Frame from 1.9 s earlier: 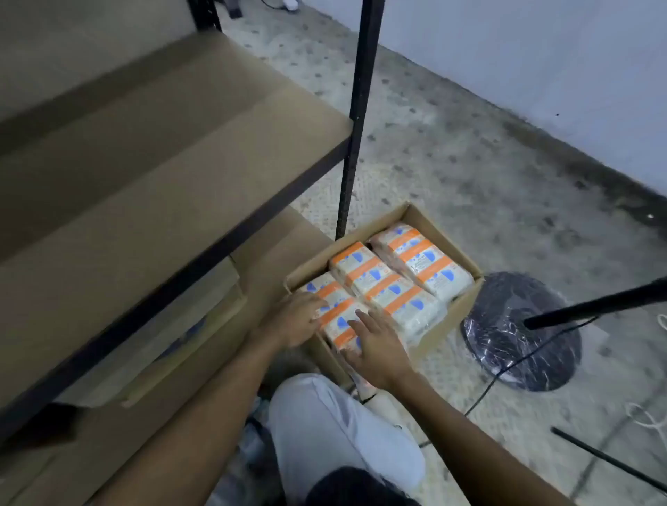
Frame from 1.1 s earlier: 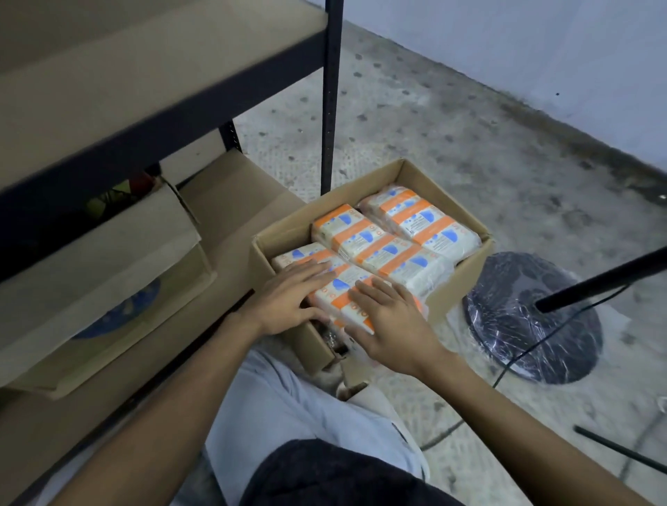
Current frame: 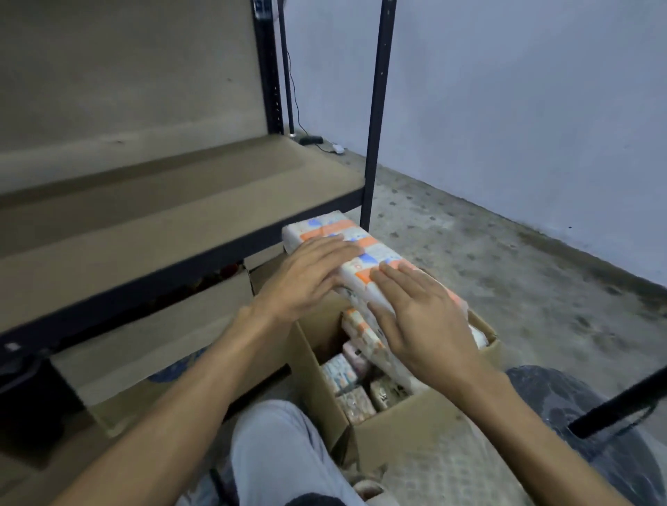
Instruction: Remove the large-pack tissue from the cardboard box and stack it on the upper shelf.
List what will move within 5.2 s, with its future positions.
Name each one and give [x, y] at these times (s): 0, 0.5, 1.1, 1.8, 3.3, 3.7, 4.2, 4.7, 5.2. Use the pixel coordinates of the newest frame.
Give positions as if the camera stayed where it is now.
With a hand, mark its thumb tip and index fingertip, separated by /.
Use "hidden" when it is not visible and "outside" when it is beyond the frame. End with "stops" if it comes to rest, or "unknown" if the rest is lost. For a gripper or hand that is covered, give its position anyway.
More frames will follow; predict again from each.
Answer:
large white and orange tissue pack: [365, 266] [308, 189] [272, 169] [278, 164] [287, 139] [287, 138] [291, 143] stops
large white and orange tissue pack: [377, 349] [377, 349] [377, 349] [377, 349] [377, 349] [377, 349] [377, 349] [377, 349] [387, 331]
left hand: [343, 273]/[355, 248] [287, 191]/[300, 170] [242, 192]/[224, 157] [242, 195]/[234, 184] [257, 181]/[249, 170] [257, 181]/[249, 171] [286, 192]/[282, 181] [362, 277]/[367, 258] [374, 341]/[379, 319]
right hand: [376, 302]/[378, 277] [317, 209]/[321, 191] [256, 187]/[268, 172] [273, 186]/[269, 156] [284, 154]/[280, 129] [286, 148]/[285, 132] [314, 175]/[309, 155] [378, 292]/[376, 276] [384, 360]/[392, 330]

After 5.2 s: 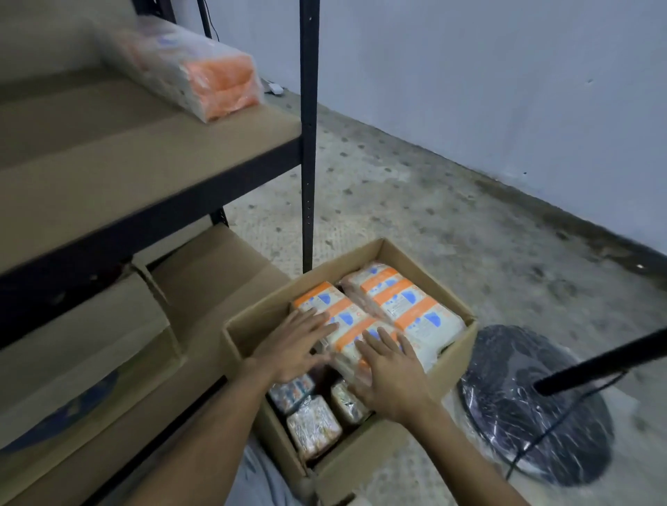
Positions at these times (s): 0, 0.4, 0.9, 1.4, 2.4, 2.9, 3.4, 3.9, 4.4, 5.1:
large white and orange tissue pack: [349, 332] [359, 339] [359, 335] [368, 300] [239, 169] [167, 135] [165, 140] [146, 124] [142, 19] [164, 21]
left hand: [334, 356]/[338, 318] [334, 350]/[348, 317] [334, 334]/[341, 314] [339, 313]/[342, 288] [110, 167]/[118, 116] [59, 185]/[28, 147] [58, 183]/[41, 159] [60, 184]/[46, 160] [80, 159]/[62, 135] [99, 152]/[85, 130]
right hand: [349, 377]/[356, 334] [365, 394]/[363, 353] [369, 380]/[368, 343] [383, 354]/[379, 322] [178, 218]/[168, 167] [81, 168]/[80, 110] [117, 197]/[116, 123] [90, 145]/[87, 92] [118, 20]/outside [162, 43]/outside

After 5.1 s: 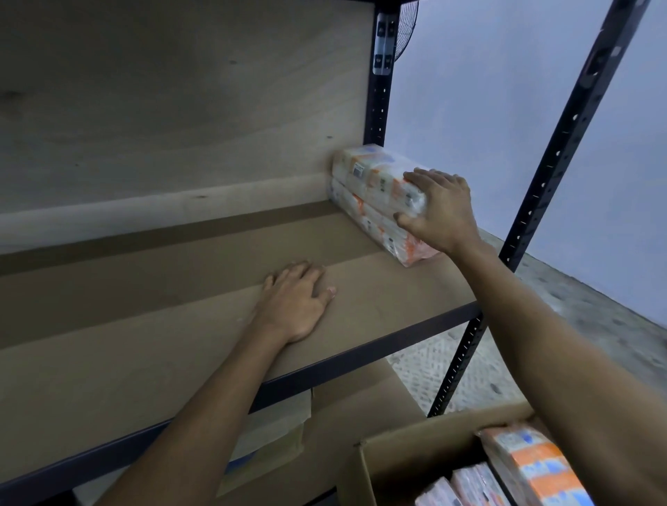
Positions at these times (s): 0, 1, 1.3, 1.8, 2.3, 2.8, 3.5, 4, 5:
large white and orange tissue pack: [537, 469] [537, 469] [537, 469] [537, 469] [537, 469] [576, 502] [568, 502] [580, 488] [422, 328]
left hand: [333, 282]/[323, 260] [333, 283]/[323, 261] [332, 284]/[322, 264] [436, 355]/[437, 318] [535, 496]/[540, 456] outside/[554, 469] [557, 505]/[558, 469] [568, 500]/[564, 447] [399, 349]/[410, 288]
right hand: [398, 214]/[407, 176] [395, 211]/[404, 170] [413, 225]/[419, 186] [487, 366]/[489, 329] outside/[572, 499] outside/[572, 489] outside/[576, 493] outside/[596, 496] [429, 389]/[428, 334]

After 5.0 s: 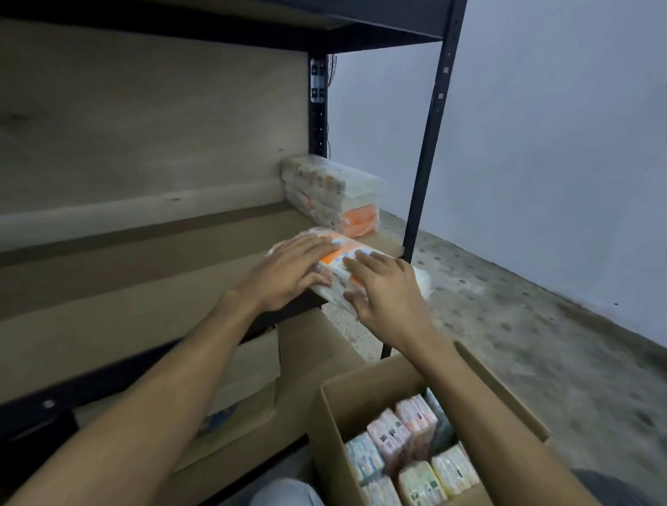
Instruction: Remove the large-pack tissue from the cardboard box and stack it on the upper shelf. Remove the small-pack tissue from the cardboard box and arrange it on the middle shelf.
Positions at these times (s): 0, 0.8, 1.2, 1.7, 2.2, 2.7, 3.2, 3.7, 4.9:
large white and orange tissue pack: [347, 266] [304, 242] [305, 240] [298, 212] [325, 156] [320, 156] [320, 154] [320, 153] [334, 158]
left hand: [331, 275]/[337, 241] [272, 266]/[265, 250] [271, 266]/[264, 252] [272, 267]/[265, 252] [281, 252]/[274, 239] [281, 252]/[276, 240] [280, 253]/[276, 239] [281, 252]/[275, 240] [378, 373]/[376, 344]
right hand: [350, 295]/[348, 264] [300, 274]/[307, 230] [305, 267]/[306, 236] [305, 231]/[307, 208] [330, 164]/[330, 145] [325, 161]/[326, 140] [326, 164]/[329, 141] [329, 161]/[333, 139] [396, 353]/[393, 326]

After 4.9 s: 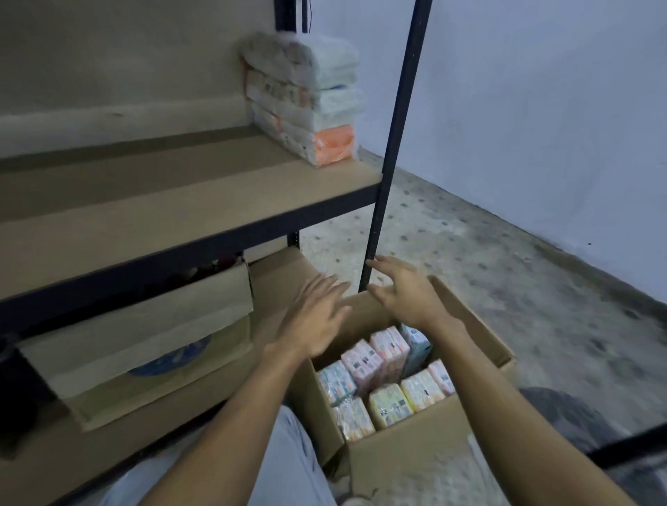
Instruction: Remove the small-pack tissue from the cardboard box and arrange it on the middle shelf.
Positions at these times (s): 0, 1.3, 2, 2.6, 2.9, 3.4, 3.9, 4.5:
small blue tissue pack: [336, 382] [339, 372] [346, 367] [347, 324] [348, 275] [236, 183] [49, 207] [22, 198]
small pink tissue pack: [363, 364] [366, 362] [373, 359] [393, 310] [421, 254] [374, 152] [219, 179] [205, 176]
left hand: [350, 304]/[350, 276] [355, 366]/[333, 360] [354, 355]/[346, 353] [353, 302]/[346, 296] [349, 253]/[337, 231] [229, 167]/[213, 133] [30, 230]/[6, 195] [37, 209]/[27, 158]
right hand: [370, 284]/[368, 257] [358, 370]/[363, 349] [371, 361]/[371, 338] [398, 308]/[401, 276] [419, 252]/[426, 212] [383, 162]/[406, 105] [245, 192]/[259, 148] [212, 175]/[217, 125]

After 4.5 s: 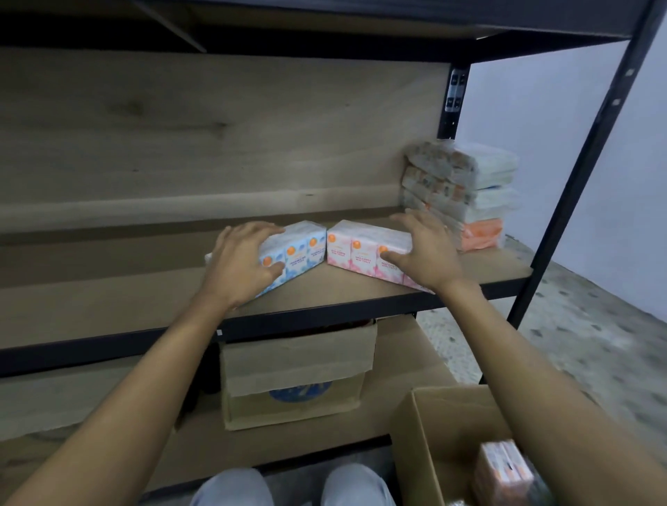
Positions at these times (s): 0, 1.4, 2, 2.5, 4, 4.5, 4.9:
small blue tissue pack: [276, 256] [290, 221] [295, 209] [295, 205] [293, 211] [293, 211] hidden
small pink tissue pack: [380, 254] [380, 218] [376, 208] [375, 205] [367, 203] stops
left hand: [281, 263]/[282, 231] [300, 224]/[308, 203] [305, 210]/[309, 192] [305, 207]/[308, 188] [418, 283]/[417, 265] [512, 408]/[503, 387] [521, 437]/[510, 420]
right hand: [383, 252]/[394, 216] [367, 225]/[361, 198] [366, 212]/[359, 189] [363, 209]/[359, 186] [431, 285]/[430, 275] [543, 420]/[544, 409] [542, 437]/[544, 423]

